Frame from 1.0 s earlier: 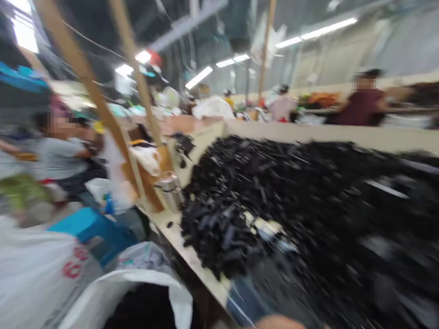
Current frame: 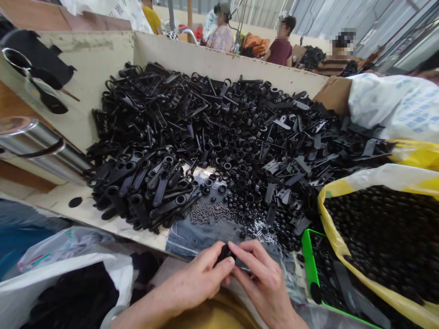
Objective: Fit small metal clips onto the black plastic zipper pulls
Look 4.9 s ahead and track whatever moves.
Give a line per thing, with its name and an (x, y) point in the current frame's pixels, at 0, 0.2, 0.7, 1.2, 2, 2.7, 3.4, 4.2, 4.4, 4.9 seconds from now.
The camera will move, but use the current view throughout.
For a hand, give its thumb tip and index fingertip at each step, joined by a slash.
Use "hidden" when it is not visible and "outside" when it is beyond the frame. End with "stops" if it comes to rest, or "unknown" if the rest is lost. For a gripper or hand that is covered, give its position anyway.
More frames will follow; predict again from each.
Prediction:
black plastic zipper pull: (224, 255) (222, 260) (226, 252) (230, 266) (229, 270) (215, 258) (207, 258) (212, 229) (191, 233) (197, 235)
left hand: (232, 259)/(233, 264) (228, 261)/(224, 252) (229, 257)/(229, 247) (234, 271)/(236, 267) (229, 277)/(235, 271) (222, 269)/(221, 256) (216, 263)/(208, 258) (208, 229)/(212, 229) (194, 229)/(197, 231) (198, 233)/(202, 234)
right hand: (236, 260)/(226, 245) (234, 267)/(225, 249) (240, 260)/(230, 239) (245, 275)/(238, 253) (241, 275)/(241, 268) (226, 243)/(216, 242) (218, 254)/(211, 245) (237, 228)/(230, 232) (223, 222)/(218, 227) (223, 222)/(221, 227)

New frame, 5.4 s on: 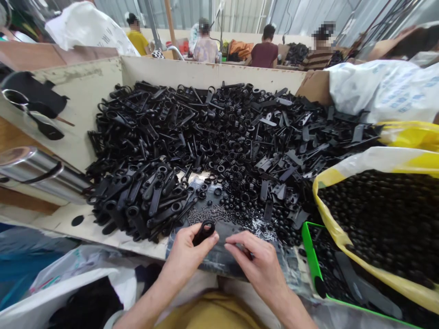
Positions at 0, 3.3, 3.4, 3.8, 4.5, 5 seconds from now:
black plastic zipper pull: (203, 233) hidden (229, 254) (228, 250) (232, 250) (221, 243)
small metal clip: (226, 243) hidden hidden (236, 256) hidden hidden
left hand: (217, 232)/(215, 241) (234, 249)/(237, 246) (241, 258)/(241, 248) (241, 266)/(240, 252) (235, 259)/(240, 253) (227, 244)/(229, 248)

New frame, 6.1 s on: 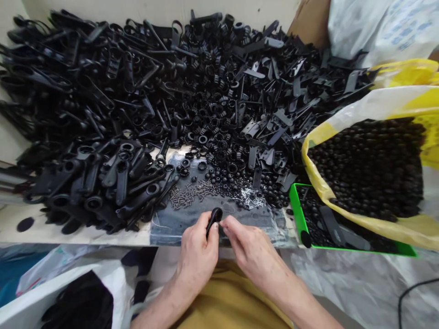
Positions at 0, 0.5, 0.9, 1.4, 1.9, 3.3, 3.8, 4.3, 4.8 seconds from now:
black plastic zipper pull: (213, 222) (214, 225) (216, 219) (223, 212) (209, 205) (233, 223) (238, 220) (151, 195) (76, 177)
flat black plastic cover strip: (257, 177) (257, 177) (252, 157) (238, 177) (219, 205) hidden hidden hidden hidden
left hand: (214, 223)/(219, 220) (213, 224)/(214, 217) (227, 209)/(225, 204) (220, 199)/(225, 194) (208, 194)/(209, 186) (233, 237)/(224, 194) (231, 231)/(230, 244) (137, 212)/(150, 225) (80, 162)/(81, 172)
right hand: (228, 231)/(223, 239) (234, 244)/(228, 244) (259, 168)/(259, 167) (259, 188)/(250, 174) (234, 220)/(226, 216) (232, 224)/(240, 230) (241, 222)/(243, 226) (148, 198)/(160, 204) (154, 133)/(155, 129)

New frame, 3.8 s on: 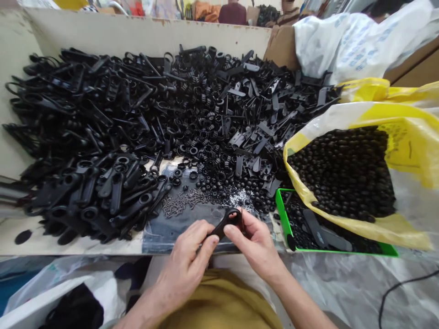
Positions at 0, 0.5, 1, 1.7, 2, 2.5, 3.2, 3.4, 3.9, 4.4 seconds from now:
black plastic zipper pull: (224, 226) (142, 205) (77, 191) hidden hidden hidden hidden hidden hidden hidden
black plastic zipper pull: hidden hidden hidden hidden hidden (199, 231) (195, 245) (197, 244) (201, 252) (203, 258)
left hand: (217, 236)/(217, 250) (129, 220)/(141, 232) (82, 177)/(82, 185) (158, 154)/(155, 155) (165, 154)/(161, 147) (186, 229)/(205, 219) (210, 249)/(214, 239) (208, 248)/(215, 240) (202, 261)/(210, 257) (208, 262)/(215, 260)
right hand: (226, 227)/(229, 231) (139, 207)/(151, 212) (148, 149)/(149, 145) (192, 154)/(194, 148) (194, 148)/(196, 147) (213, 201)/(214, 189) (209, 244)/(201, 233) (209, 242)/(202, 229) (214, 253)/(200, 243) (218, 257)/(203, 247)

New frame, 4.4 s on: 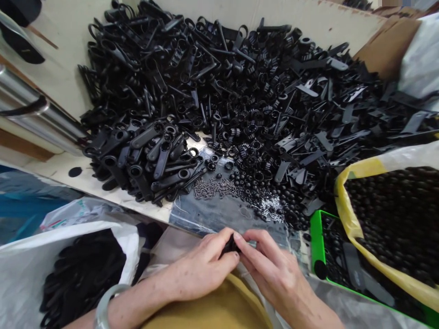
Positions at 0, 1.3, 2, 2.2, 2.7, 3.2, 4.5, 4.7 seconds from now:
black plastic zipper pull: (230, 246) (223, 230) (220, 233) (210, 204) (214, 196) (215, 207) (206, 208) (201, 205)
left hand: (235, 252)/(239, 252) (237, 230)/(226, 217) (227, 235)/(222, 224) (216, 205)/(214, 208) (217, 196)/(212, 203) (237, 206)/(225, 215) (220, 207)/(217, 215) (218, 204)/(214, 213)
right hand: (248, 252)/(233, 236) (235, 223)/(226, 210) (244, 234)/(237, 220) (252, 210)/(244, 212) (247, 203)/(241, 208) (238, 208)/(233, 209) (233, 198)/(227, 203) (236, 197)/(227, 201)

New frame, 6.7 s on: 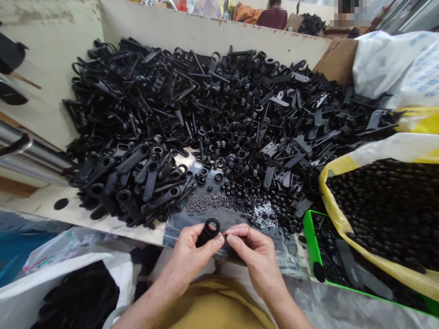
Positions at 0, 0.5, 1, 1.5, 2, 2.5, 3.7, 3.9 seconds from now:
black plastic zipper pull: (207, 233) (210, 236) (216, 234) (232, 233) (242, 234) (239, 235) (230, 231) (230, 230)
small metal clip: (225, 237) (226, 240) (232, 242) (248, 238) hidden hidden hidden hidden
left hand: (225, 235)/(217, 245) (225, 239)/(217, 248) (234, 238)/(225, 244) (253, 235)/(238, 241) (253, 257)/(251, 242) (245, 248)/(240, 230) (235, 233)/(234, 241) (237, 233)/(235, 240)
right hand: (228, 237)/(226, 238) (230, 240)/(228, 243) (235, 242)/(232, 244) (251, 241)/(248, 240) (260, 238)/(257, 237) (252, 237)/(246, 239) (251, 248)/(235, 238) (250, 248)/(235, 237)

